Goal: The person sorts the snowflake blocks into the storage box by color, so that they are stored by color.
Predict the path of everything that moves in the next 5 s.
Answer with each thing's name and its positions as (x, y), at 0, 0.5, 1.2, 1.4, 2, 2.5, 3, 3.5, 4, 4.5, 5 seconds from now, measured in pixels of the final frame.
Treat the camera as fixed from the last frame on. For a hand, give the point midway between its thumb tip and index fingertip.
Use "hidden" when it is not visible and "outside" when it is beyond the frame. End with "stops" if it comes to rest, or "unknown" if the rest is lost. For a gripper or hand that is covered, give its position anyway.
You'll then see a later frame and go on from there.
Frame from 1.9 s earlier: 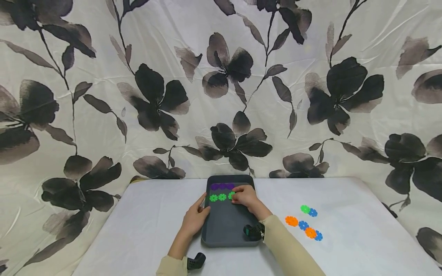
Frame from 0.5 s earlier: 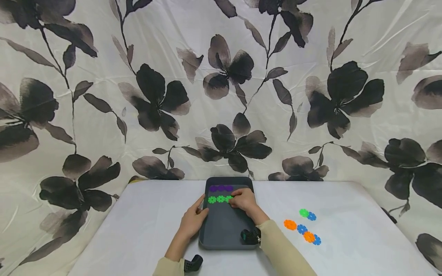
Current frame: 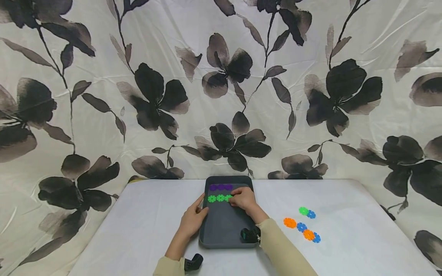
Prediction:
green snowflake block: (303, 211) (303, 211) (303, 211) (303, 211) (303, 211) (303, 211) (303, 211) (303, 210) (303, 210) (298, 207) (283, 200)
right hand: (224, 196) (223, 195) (223, 195) (221, 192) (247, 184) (281, 192) (298, 200) (298, 206) (298, 208) (292, 203) (277, 195)

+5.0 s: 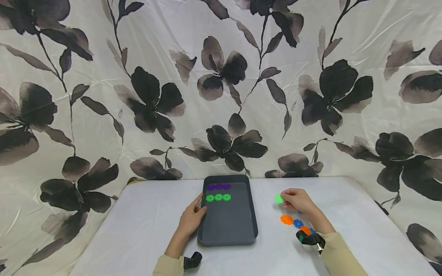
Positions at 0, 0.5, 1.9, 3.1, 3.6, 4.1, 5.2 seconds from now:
green snowflake block: (280, 199) (269, 191) (239, 184) (230, 189) (231, 189) (231, 193) (235, 193)
right hand: (274, 193) (262, 187) (231, 181) (223, 185) (224, 185) (223, 189) (229, 191)

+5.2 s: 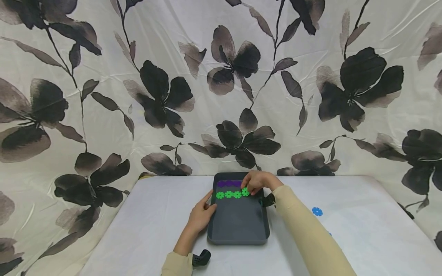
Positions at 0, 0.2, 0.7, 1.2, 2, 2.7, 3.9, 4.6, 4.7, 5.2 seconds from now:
right hand: (239, 189) (239, 189) (240, 190) (240, 191) (233, 186) (243, 177) (300, 202) (310, 209) stops

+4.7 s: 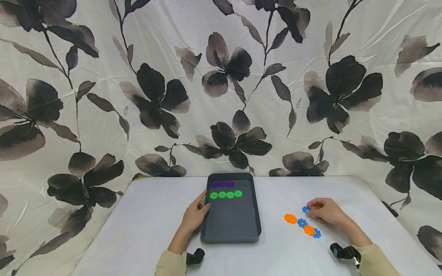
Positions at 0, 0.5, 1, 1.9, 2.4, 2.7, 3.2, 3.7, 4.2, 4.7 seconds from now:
blue snowflake block: (306, 209) (306, 210) (305, 210) (284, 204) (265, 198) (254, 195) (238, 197) (226, 199) (221, 201) (215, 203)
right hand: (299, 208) (299, 209) (298, 209) (275, 199) (257, 193) (248, 191) (231, 192) (219, 195) (214, 197) (210, 199)

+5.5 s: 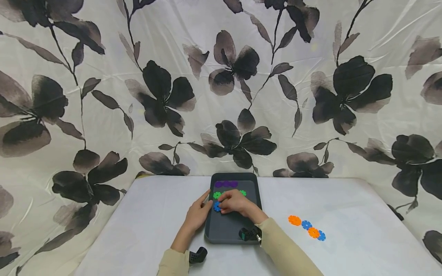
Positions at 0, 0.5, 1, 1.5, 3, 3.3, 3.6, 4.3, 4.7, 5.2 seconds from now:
right hand: (212, 203) (212, 204) (213, 205) (212, 204) (247, 188) (268, 192) (288, 199) (312, 223) (310, 229) (307, 231)

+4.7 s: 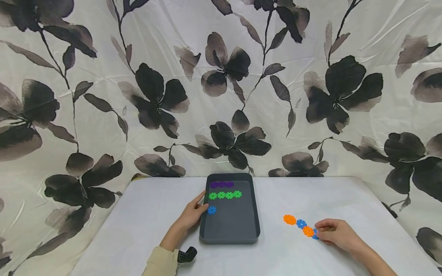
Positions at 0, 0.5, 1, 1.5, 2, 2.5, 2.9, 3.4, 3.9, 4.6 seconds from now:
blue snowflake block: (316, 234) (316, 233) (313, 231) (306, 218) (282, 207) (261, 199) (241, 195) (228, 200) (221, 203) (221, 206)
right hand: (307, 229) (304, 232) (303, 231) (300, 214) (276, 202) (255, 194) (236, 191) (222, 195) (216, 199) (216, 202)

